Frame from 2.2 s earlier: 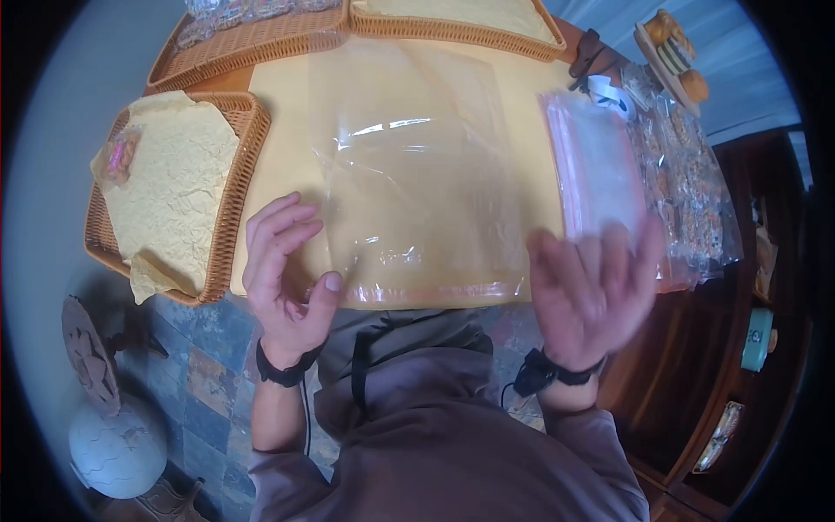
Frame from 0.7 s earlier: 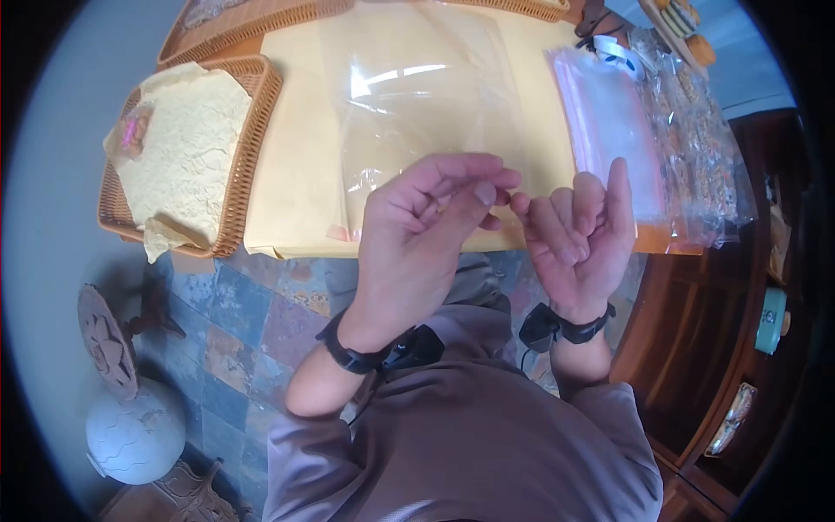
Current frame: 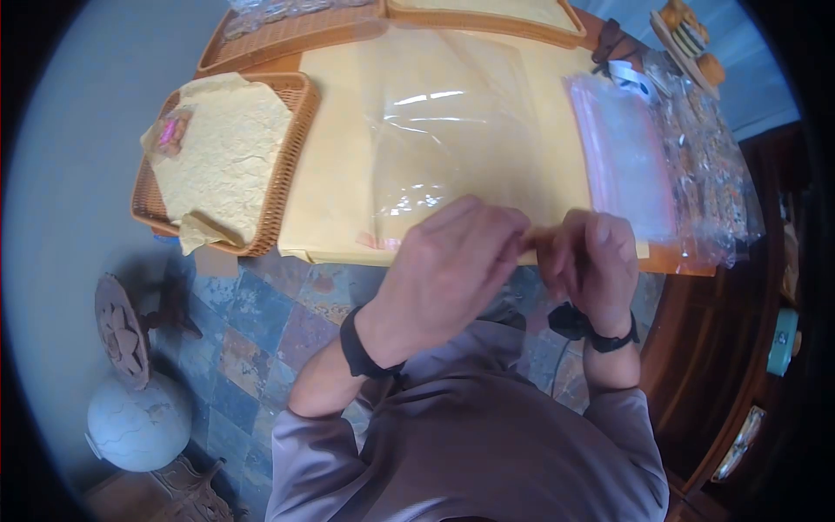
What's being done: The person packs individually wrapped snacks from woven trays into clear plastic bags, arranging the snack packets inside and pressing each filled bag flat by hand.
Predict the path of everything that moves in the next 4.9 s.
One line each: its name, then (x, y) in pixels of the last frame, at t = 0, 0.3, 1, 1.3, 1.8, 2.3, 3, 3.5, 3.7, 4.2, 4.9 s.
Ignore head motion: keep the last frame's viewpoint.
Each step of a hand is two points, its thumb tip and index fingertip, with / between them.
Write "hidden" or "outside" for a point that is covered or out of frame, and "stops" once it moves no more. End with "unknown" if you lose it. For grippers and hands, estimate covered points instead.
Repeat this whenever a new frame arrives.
wrapped round nut snack: hidden hidden outside outside (269, 4) (422, 291) (474, 143) (466, 95) (464, 85) (419, 77) (402, 58)
left hand: (502, 236)/(520, 215) (446, 191)/(457, 170) (292, 8)/(273, 20) outside/(296, 11) (222, 19)/(228, 19) (351, 313)/(351, 301) (502, 266)/(504, 220) (488, 203)/(495, 146) (489, 187)/(489, 141) (483, 153)/(464, 101) (488, 141)/(439, 96)
right hand: (612, 205)/(567, 270) (568, 246)/(568, 247) (567, 255)/(582, 227) (571, 266)/(583, 242) (559, 251)/(569, 235) (513, 244)/(545, 201) (517, 217)/(550, 173) (515, 240)/(524, 227) (497, 250)/(505, 218) (486, 279)/(501, 230) (488, 277)/(501, 230)

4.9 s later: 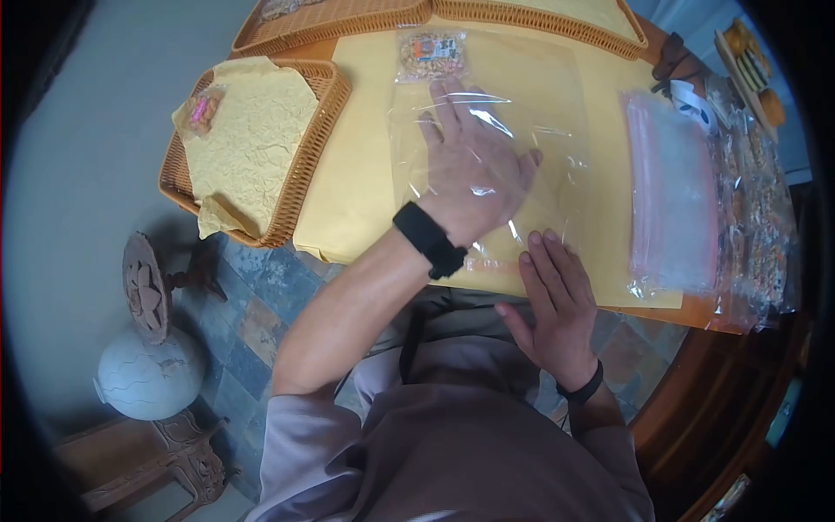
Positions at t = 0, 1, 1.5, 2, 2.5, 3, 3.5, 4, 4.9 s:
large clear plastic bag: (489, 150) (494, 147) (457, 177) stops
wrapped round nut snack: (432, 55) (446, 46) (448, 53) stops
left hand: (528, 155)/(479, 97) (528, 134)/(472, 69) (505, 310)/(511, 255) (458, 357)/(468, 321) (439, 386)/(452, 358) (380, 409)/(393, 389) (345, 433)/(358, 423) (450, 381)/(468, 378) (477, 360)/(482, 358)
right hand: (503, 305)/(527, 257) (502, 304)/(524, 256) (525, 365)/(527, 348) (540, 364)/(537, 348) (532, 353)/(534, 334) (533, 358)/(537, 343) (540, 370)/(543, 349) (504, 346)/(498, 330) (507, 344)/(505, 338)

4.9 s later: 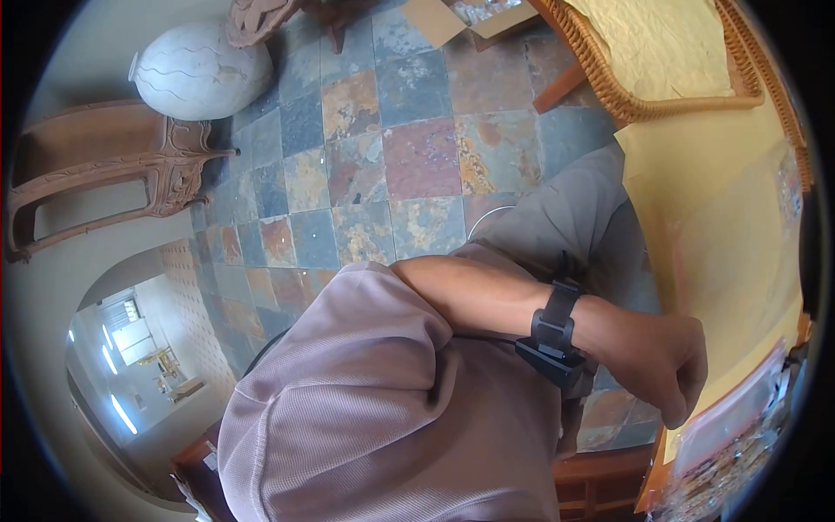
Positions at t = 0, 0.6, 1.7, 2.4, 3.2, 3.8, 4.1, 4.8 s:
left hand: (669, 426)/(665, 422) (670, 419)/(664, 415) (583, 382)/(585, 372) (586, 395)/(584, 387) (797, 241)/(791, 238) unknown
right hand: (562, 342)/(559, 333) (574, 357)/(569, 353) (628, 405)/(617, 383) (559, 395)/(576, 376) (647, 410)/(669, 402) (679, 382)/(701, 383) (678, 385)/(695, 385) (680, 369)/(703, 374)

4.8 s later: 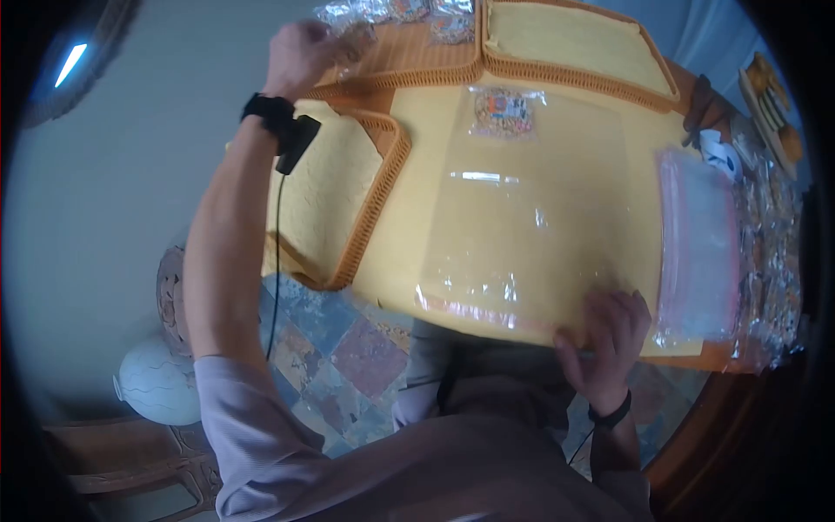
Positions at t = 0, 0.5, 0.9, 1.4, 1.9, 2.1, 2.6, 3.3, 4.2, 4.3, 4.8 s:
wrapped round nut snack: (350, 44) (435, 282) (481, 405) (544, 313) (557, 210) (563, 198) (586, 153) (585, 135) stops
left hand: (336, 41)/(329, 40) (373, 320)/(368, 298) (433, 422)/(435, 414) (489, 350)/(495, 357) (530, 302)/(533, 265) (548, 302)/(559, 256) (580, 266)/(593, 205) (533, 338)/(536, 276) (514, 347)/(512, 284) (510, 348)/(512, 291) (356, 66)/(344, 71)
right hand: (564, 333)/(588, 310) (571, 320)/(588, 296) (564, 303)/(568, 293) (588, 266)/(590, 261) (564, 290)/(565, 282) (551, 303)/(553, 294) (547, 305)/(547, 300) (602, 325)/(614, 303) (584, 323)/(607, 287) (586, 324)/(606, 289) (589, 308)/(605, 278)

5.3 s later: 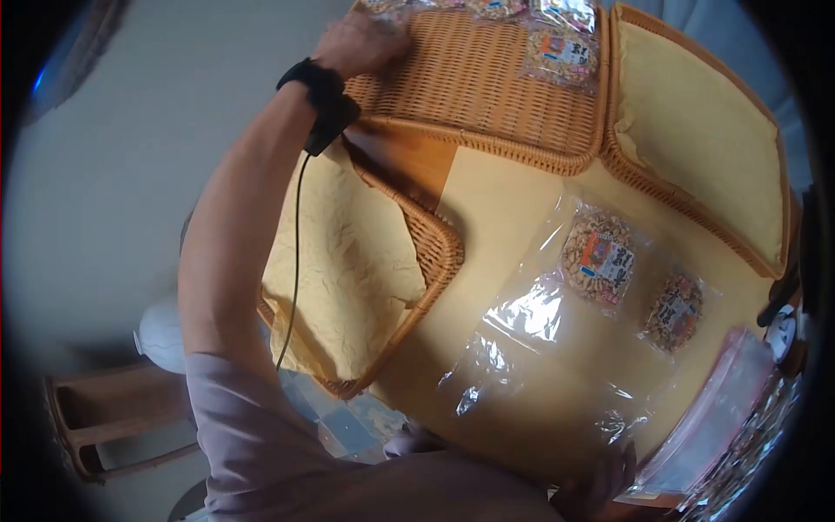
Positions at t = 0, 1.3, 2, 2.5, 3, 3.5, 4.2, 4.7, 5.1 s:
large clear plastic bag: (581, 352) (581, 352) (569, 362) (564, 353) (559, 377) (585, 358) (557, 370) (552, 340) (559, 355)
wrapped round nut snack: (385, 29) (405, 504) (457, 502) (488, 476) (545, 380) (591, 302) (576, 293) (596, 273) (600, 273)
left hand: (403, 39)/(382, 26) outside/(416, 471) (451, 503)/(464, 457) (477, 480)/(487, 433) (551, 423)/(540, 353) (589, 352)/(575, 321) (574, 343)/(562, 302) (574, 352)/(560, 284) (561, 372)/(558, 310)
right hand: (564, 480)/(600, 461) (511, 469)/(536, 457) (525, 468)/(528, 469) (524, 473)/(520, 475) (519, 471)/(517, 474) (507, 472)/(504, 474) (493, 477)/(494, 477) (538, 488)/(571, 475) (628, 417)/(683, 380)

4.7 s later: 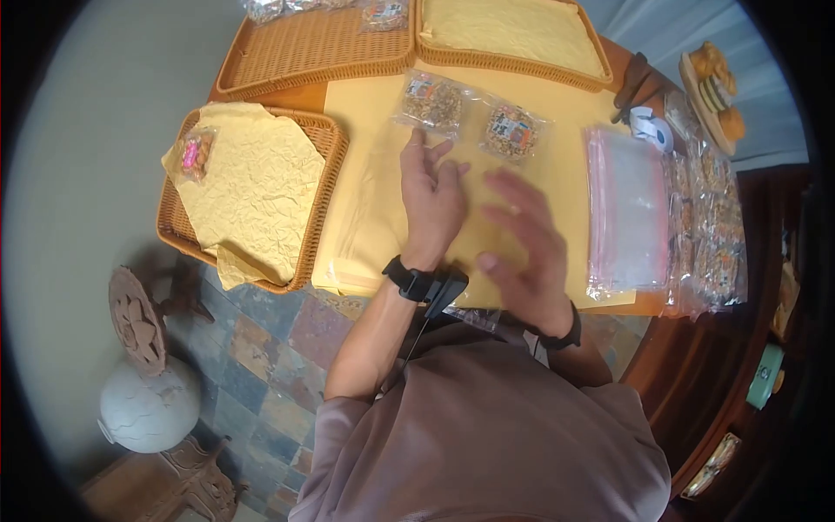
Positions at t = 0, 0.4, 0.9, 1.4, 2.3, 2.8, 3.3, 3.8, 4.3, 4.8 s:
left hand: (449, 161)/(420, 132) (448, 180)/(424, 143) (452, 180)/(429, 146) (451, 180)/(428, 145) (456, 182)/(426, 137) (463, 181)/(434, 127) (433, 244)/(439, 200) (357, 300)/(370, 269) (404, 212)/outside unknown
right hand: (481, 244)/(491, 204) (527, 195)/(557, 159) (532, 196)/(556, 159) (532, 196)/(556, 159) (532, 195)/(555, 158) (531, 196)/(551, 159) (534, 196)/(553, 160) (550, 249)/(566, 214) (545, 263)/(550, 248) (548, 279)/(548, 270)

